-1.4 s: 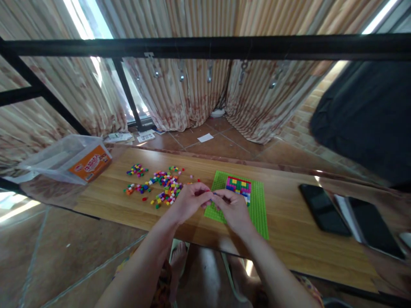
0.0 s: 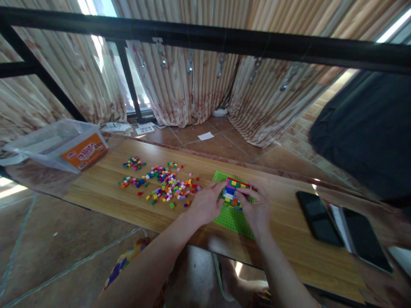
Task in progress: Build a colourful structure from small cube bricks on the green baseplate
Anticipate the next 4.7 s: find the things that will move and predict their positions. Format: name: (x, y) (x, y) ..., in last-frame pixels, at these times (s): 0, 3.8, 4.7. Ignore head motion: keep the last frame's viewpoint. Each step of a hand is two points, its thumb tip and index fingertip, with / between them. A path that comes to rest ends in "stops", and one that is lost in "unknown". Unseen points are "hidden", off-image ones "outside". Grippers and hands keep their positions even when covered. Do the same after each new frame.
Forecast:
left hand: (222, 200)/(228, 183) (207, 191)/(213, 191) (218, 189)/(219, 185)
right hand: (237, 192)/(237, 190) (236, 192)/(237, 185) (252, 193)/(252, 188)

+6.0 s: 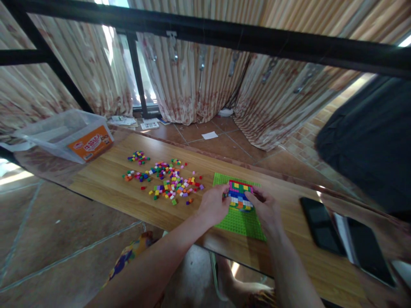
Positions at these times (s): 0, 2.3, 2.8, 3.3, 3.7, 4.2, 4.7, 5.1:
small blue brick: hidden hidden (204, 183) (233, 193) (236, 194) (237, 197) (247, 196) (254, 196)
small white brick: hidden hidden (201, 182) (229, 193) (231, 195) (218, 189) hidden hidden
left hand: (229, 198)/(232, 189) (153, 176)/(158, 173) (200, 186)/(205, 173) (234, 198)/(237, 188) (238, 202)/(237, 195) (218, 191)/(221, 192) (179, 179)/(181, 181) (194, 178)/(196, 179)

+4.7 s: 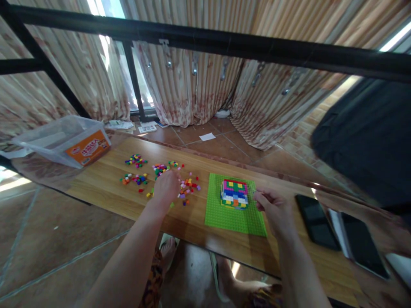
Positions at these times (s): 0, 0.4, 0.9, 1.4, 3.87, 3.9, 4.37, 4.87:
left hand: (176, 180)/(178, 182) (190, 179)/(192, 180) (226, 195)/(227, 186) (226, 196)/(227, 187) (133, 181)/(141, 175) (133, 182)/(141, 176) (140, 183)/(146, 177) (160, 178)/(166, 175)
right hand: (254, 193)/(254, 190) (251, 191)/(249, 196) (246, 189)/(247, 197) (248, 189)/(248, 199) (247, 190)/(246, 193) (246, 190)/(245, 193) (246, 189)/(246, 189) (228, 191)/(228, 189)

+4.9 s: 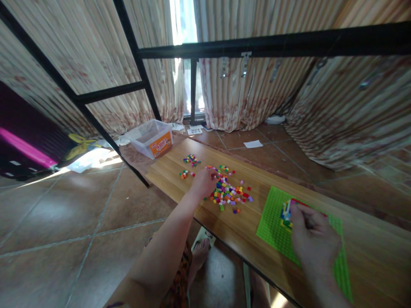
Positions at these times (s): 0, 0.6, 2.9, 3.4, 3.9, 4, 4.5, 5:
small light green brick: hidden hidden (243, 208) (279, 205) (298, 211) (297, 212) hidden hidden
left hand: (213, 178)/(217, 177) (194, 158)/(190, 153) unknown
right hand: (295, 210)/(292, 208) (233, 195)/(248, 184) (245, 212)/(237, 208) (285, 212)/(277, 206) (302, 214)/(294, 213) (300, 213)/(292, 212) (296, 212)/(290, 212) (293, 210)/(291, 213)

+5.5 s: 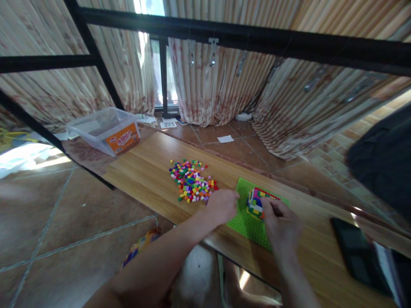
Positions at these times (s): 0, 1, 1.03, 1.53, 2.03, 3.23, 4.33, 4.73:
left hand: (235, 202)/(238, 203) (206, 187)/(211, 184) (202, 184)/(208, 182) (200, 179)/(203, 178) (201, 175)/(201, 178) (250, 186)/(244, 186) (253, 200)/(254, 197) (249, 204)/(255, 204)
right hand: (265, 200)/(262, 201) (263, 198)/(261, 199) (262, 198)/(260, 199) (254, 197)/(253, 197) unknown

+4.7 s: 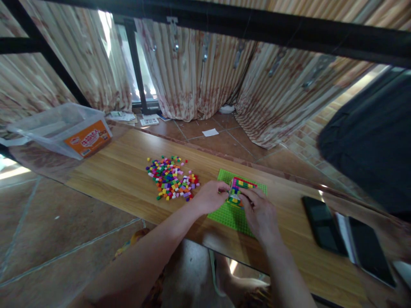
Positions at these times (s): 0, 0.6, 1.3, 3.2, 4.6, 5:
small lilac brick: hidden hidden hidden (196, 186) (255, 198) (252, 199)
left hand: (227, 195)/(233, 194) (228, 197)/(235, 198) (228, 200)/(233, 200) (160, 136)/(170, 146) (244, 202)/(250, 198) (244, 204)/(250, 199)
right hand: (241, 195)/(236, 190) (238, 194)/(237, 189) (239, 194)/(235, 194) (198, 190)/(194, 189) (257, 200)/(254, 196) (254, 200)/(252, 198)

